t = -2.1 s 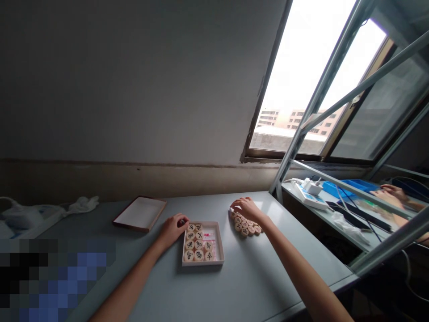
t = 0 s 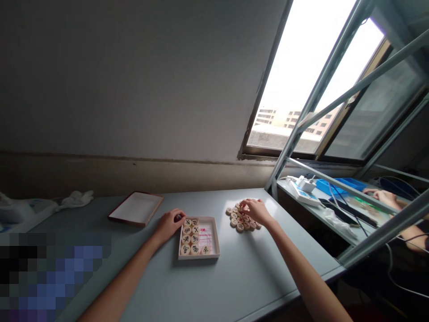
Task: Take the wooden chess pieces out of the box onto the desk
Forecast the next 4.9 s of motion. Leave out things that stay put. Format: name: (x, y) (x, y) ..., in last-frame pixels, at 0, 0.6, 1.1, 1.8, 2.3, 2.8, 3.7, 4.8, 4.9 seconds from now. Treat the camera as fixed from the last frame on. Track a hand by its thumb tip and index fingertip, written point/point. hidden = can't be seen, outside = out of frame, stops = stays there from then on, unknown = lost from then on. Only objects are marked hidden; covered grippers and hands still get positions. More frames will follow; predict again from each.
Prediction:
round wooden chess piece: (205, 250) (205, 250) (205, 250) (205, 250) (205, 250) (205, 250) (204, 249) (258, 232) (258, 233)
right hand: (242, 210)/(241, 209) (241, 212)/(241, 214) (241, 212)/(241, 213) (235, 208)/(231, 202) (243, 205)/(239, 203) (223, 218)/(218, 210) (209, 250)/(204, 242) (256, 232)/(257, 234) (257, 232)/(258, 235)

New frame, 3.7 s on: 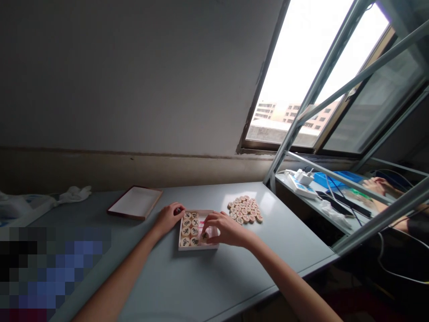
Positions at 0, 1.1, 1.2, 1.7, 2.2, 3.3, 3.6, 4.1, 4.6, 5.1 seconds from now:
round wooden chess piece: (204, 239) (257, 223) (256, 224) (253, 223) (253, 223) hidden hidden hidden hidden hidden
round wooden chess piece: (194, 241) (194, 241) (194, 241) (194, 241) (192, 240) (245, 227) stops
right hand: (209, 240)/(204, 232) (255, 223)/(256, 225) (256, 223)/(257, 225) (204, 236)/(199, 230) (200, 244)/(190, 242) (248, 229)/(248, 229) (250, 226)/(249, 228) (204, 234)/(203, 227) (193, 238)/(197, 231) (196, 236)/(196, 230)

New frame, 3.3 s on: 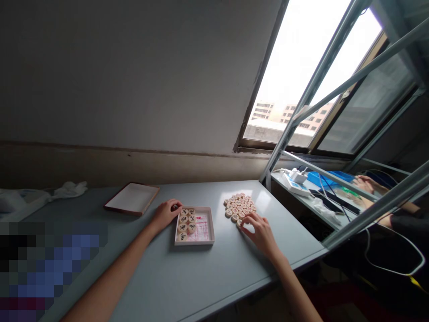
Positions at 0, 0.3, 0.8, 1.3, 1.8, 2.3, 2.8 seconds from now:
round wooden chess piece: (191, 227) (191, 227) (191, 227) (190, 228) (191, 229) (258, 225) (255, 222)
right hand: (244, 225)/(243, 225) (245, 222)/(245, 224) (201, 230)/(200, 223) (189, 233)/(194, 227) (192, 232)/(192, 225) (260, 226)/(261, 226) (256, 221)/(258, 225)

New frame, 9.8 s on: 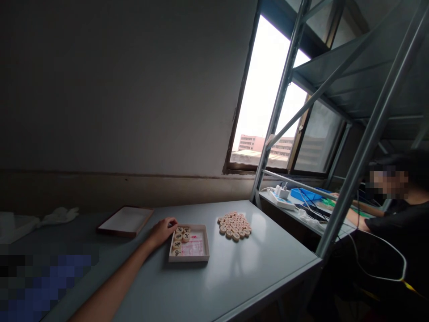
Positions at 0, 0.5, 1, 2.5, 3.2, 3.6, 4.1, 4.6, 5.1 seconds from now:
open white box base: (189, 243) (189, 243) (189, 243) (189, 243) (189, 243) (189, 243) (182, 252) (183, 256) (183, 257)
round wooden chess piece: (186, 231) (186, 231) (186, 231) (186, 231) (189, 230) (211, 224) hidden hidden hidden
round wooden chess piece: (179, 231) (179, 231) (179, 231) (179, 231) (179, 231) (179, 231) (179, 231) (180, 233) (188, 229)

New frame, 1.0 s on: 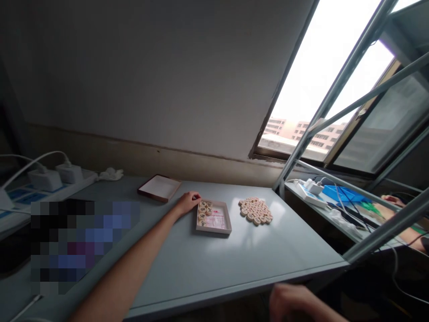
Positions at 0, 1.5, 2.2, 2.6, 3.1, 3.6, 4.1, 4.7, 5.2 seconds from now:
open white box base: (213, 217) (213, 217) (213, 217) (213, 217) (206, 225) (208, 227) stops
round wooden chess piece: (208, 205) (208, 205) (213, 208) (234, 206) hidden hidden hidden hidden hidden
round wooden chess piece: (202, 205) (202, 205) (202, 205) (202, 205) (202, 205) (205, 209) (213, 207) (237, 216) (242, 214)
round wooden chess piece: (202, 210) (202, 210) (202, 210) (202, 210) (202, 210) (202, 210) (202, 210) (202, 210) (201, 219)

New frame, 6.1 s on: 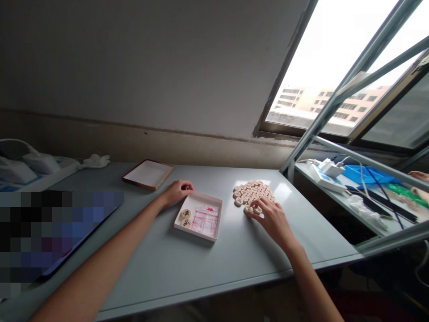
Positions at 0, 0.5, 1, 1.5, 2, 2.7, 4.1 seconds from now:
folded red-printed chessboard sheet: (204, 220) (204, 220) (204, 220) (204, 220) (204, 220) (204, 220) (199, 208)
round wooden chess piece: (186, 214) (186, 214) (190, 209) (255, 211) stops
round wooden chess piece: (186, 222) (186, 222) (186, 222) (186, 222) (186, 222) (190, 217) (267, 215)
left hand: (193, 191)/(193, 193) (192, 191)/(193, 193) (191, 191)/(193, 193) (193, 190)/(193, 193) (193, 190)/(193, 193) (191, 190)/(193, 193) (181, 184)/(186, 186)
right hand: (250, 210)/(251, 208) (246, 206)/(245, 207) (190, 214)/(188, 209) (257, 215)/(253, 216) (258, 213)/(258, 217) (192, 221)/(191, 212) (200, 202)/(197, 198)

